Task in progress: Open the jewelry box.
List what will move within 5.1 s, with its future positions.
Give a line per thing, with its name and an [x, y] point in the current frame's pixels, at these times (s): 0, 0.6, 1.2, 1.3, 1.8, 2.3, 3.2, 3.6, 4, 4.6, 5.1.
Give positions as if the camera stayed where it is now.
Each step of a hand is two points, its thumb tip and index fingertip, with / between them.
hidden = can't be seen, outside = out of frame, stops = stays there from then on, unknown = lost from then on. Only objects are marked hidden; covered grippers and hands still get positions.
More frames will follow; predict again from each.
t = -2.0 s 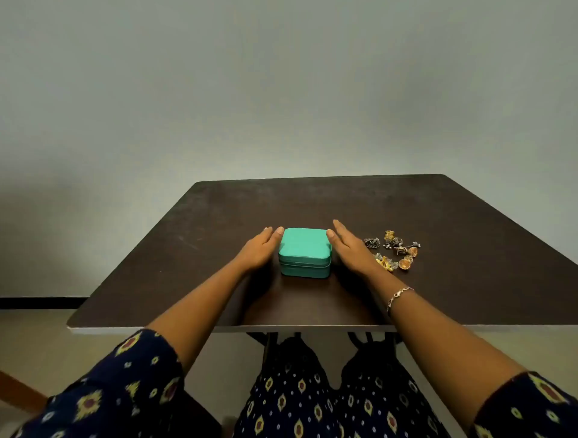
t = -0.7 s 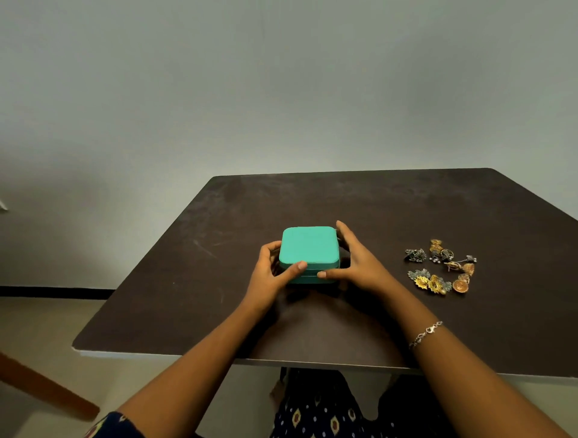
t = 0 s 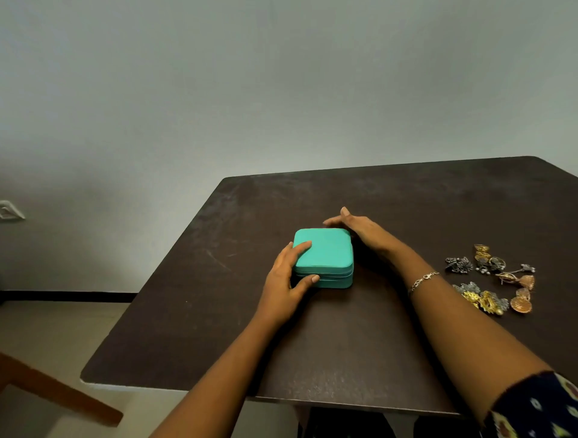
left hand: [316, 274]/[310, 240] [318, 273]/[312, 239] [318, 274]/[310, 240] [318, 274]/[310, 240] [317, 272]/[308, 239] [323, 274]/[311, 238] [349, 302]/[340, 302] [335, 298]/[328, 304] [294, 289]/[285, 296] [285, 253]/[277, 259] [291, 234]/[283, 238]
right hand: [339, 209]/[322, 225] [344, 235]/[328, 230] [350, 233]/[346, 233] [354, 235]/[350, 236] [363, 273]/[356, 273] [356, 232]/[366, 247] [333, 247]/[334, 223] stops

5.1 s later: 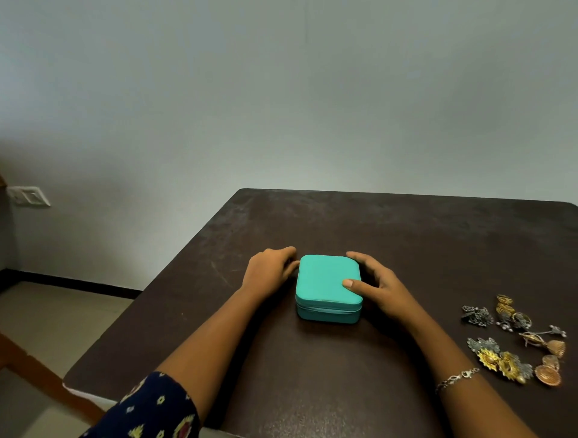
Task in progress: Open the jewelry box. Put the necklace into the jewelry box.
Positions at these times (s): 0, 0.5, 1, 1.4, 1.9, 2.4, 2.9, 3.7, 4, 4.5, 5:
turquoise jewelry box: [329, 287] [328, 289] [328, 289] [331, 288] [332, 275] [333, 277] [334, 279] [330, 281] [331, 281] [332, 281] [328, 285]
thin necklace with ring pendant: hidden hidden hidden hidden [324, 284] [324, 284] [324, 284] [321, 285] [324, 280] [324, 266] [325, 254]
left hand: [298, 256]/[290, 260] [296, 252]/[301, 264] [329, 315]/[307, 255] [331, 317]/[309, 259] [328, 315]/[308, 259] [330, 316]/[309, 260] [301, 274]/[302, 261] [301, 278]/[307, 262] [302, 284]/[317, 280] [302, 283]/[316, 282] [312, 253]/[320, 258]
right hand: [341, 282]/[342, 254] [343, 281]/[343, 250] [348, 316]/[337, 261] [354, 271]/[346, 252] [368, 240]/[360, 268] [370, 258]/[369, 246] [345, 265]/[337, 261] [327, 278]/[320, 277] [327, 273]/[319, 272] [326, 240]/[319, 242] [327, 221]/[320, 222]

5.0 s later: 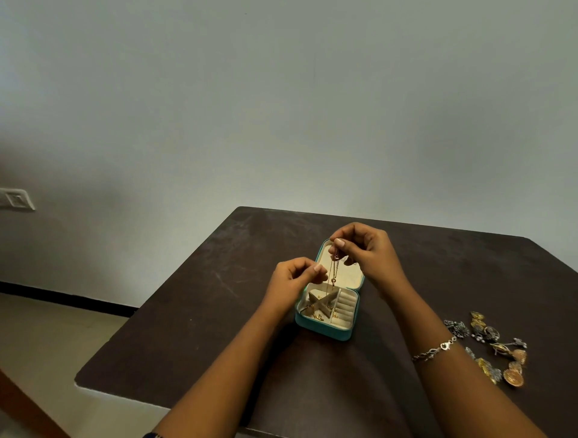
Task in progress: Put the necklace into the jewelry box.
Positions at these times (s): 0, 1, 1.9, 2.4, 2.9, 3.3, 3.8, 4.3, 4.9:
thin necklace with ring pendant: [333, 266] [349, 282] [335, 259] [366, 236] [395, 243] [410, 240] [435, 283] [423, 296] [395, 298]
left hand: [319, 266]/[326, 271] [324, 255]/[326, 256] [335, 252]/[336, 252] [349, 276]/[352, 275] [355, 295]/[362, 291] [365, 304]/[369, 301] [390, 342]/[391, 342] [391, 358]/[395, 358] [383, 351]/[384, 355]
right hand: [335, 238]/[331, 238] [365, 249]/[359, 249] [362, 214]/[360, 228] [372, 178]/[370, 185] [400, 171]/[390, 173] [433, 174]/[412, 164] [439, 209]/[427, 204] [411, 233]/[405, 227] [385, 258]/[380, 257]

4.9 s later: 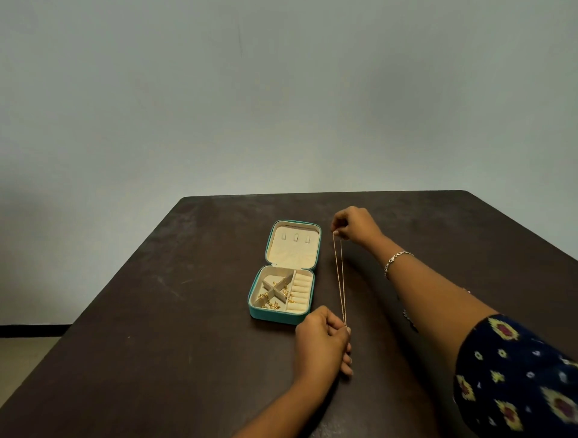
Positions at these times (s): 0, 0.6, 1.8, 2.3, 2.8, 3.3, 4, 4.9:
thin necklace with ring pendant: [341, 278] [337, 284] [337, 290] stops
thick gold twisted chain: [266, 302] [266, 302] [266, 302] [266, 302] [237, 308] [241, 289] [247, 283] [230, 253]
left hand: [342, 327]/[342, 332] [340, 329]/[343, 329] [235, 296]/[240, 287] [235, 300]/[242, 294] [235, 300]/[242, 295] [232, 264]/[245, 265] [242, 270]/[248, 264] [176, 200]/[181, 205]
right hand: [338, 230]/[333, 231] [331, 243]/[326, 240] [287, 293]/[280, 276] [257, 299]/[253, 292] [250, 299]/[251, 293] [248, 265]/[246, 268] [265, 236]/[262, 241] [299, 274]/[299, 280]

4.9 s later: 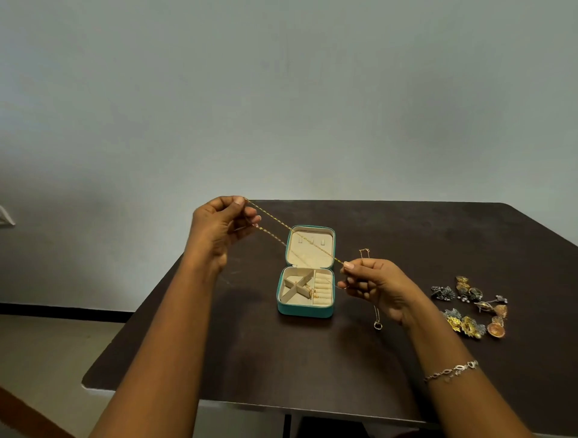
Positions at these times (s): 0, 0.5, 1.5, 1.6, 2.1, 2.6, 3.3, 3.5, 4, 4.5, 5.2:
thick gold twisted chain: [292, 240] [312, 254] [390, 272] [390, 275] [391, 283] [390, 287] [391, 283] [389, 286] [389, 292] stops
thin gold beaded necklace: [312, 292] [312, 292] [312, 292] [312, 292] [312, 292] [312, 292] [312, 292] [312, 292] [312, 292] [303, 281] [313, 262]
left hand: [242, 198]/[247, 202] [252, 211]/[257, 213] [371, 216]/[368, 218] [375, 222]/[372, 223] [380, 243]/[379, 244] [379, 247]/[381, 245] [332, 240]/[330, 241] [305, 260]/[309, 257] [289, 268]/[294, 269] [292, 269]/[298, 269] [300, 255]/[310, 252]
right hand: [341, 268]/[341, 272] [370, 292]/[367, 292] [403, 316]/[412, 330] [400, 317]/[407, 330] [396, 331]/[409, 346] [395, 328]/[414, 344] [395, 317]/[408, 338] [392, 318]/[407, 337] [321, 279]/[315, 273] [303, 274]/[310, 269] [311, 248]/[312, 250]

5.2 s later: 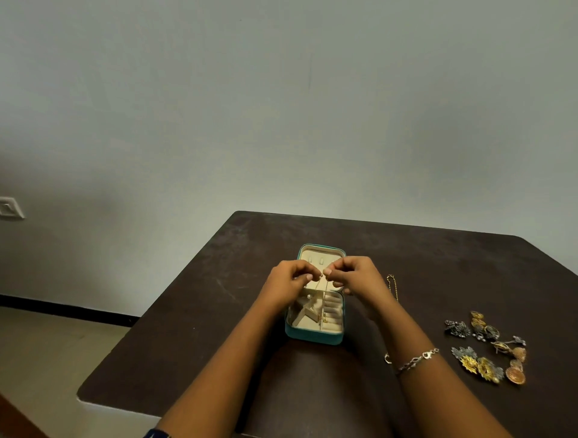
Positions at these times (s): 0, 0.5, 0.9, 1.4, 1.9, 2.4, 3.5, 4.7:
thin gold beaded necklace: [324, 285] [329, 276] [329, 269] [327, 256] [356, 253] [373, 259] [450, 298] [419, 320]
left hand: [310, 276]/[321, 274] [327, 261]/[335, 271] [308, 250]/[313, 252] [275, 233]/[282, 235] [295, 244]/[303, 251] [308, 259]/[314, 260] [421, 358]/[429, 355] [438, 368]/[429, 366]
right hand: [323, 270]/[325, 273] [333, 244]/[330, 252] [343, 248]/[342, 262] [372, 240]/[376, 257] [423, 230]/[414, 234] [443, 236]/[437, 242] [473, 234]/[474, 235] [410, 272]/[410, 274]

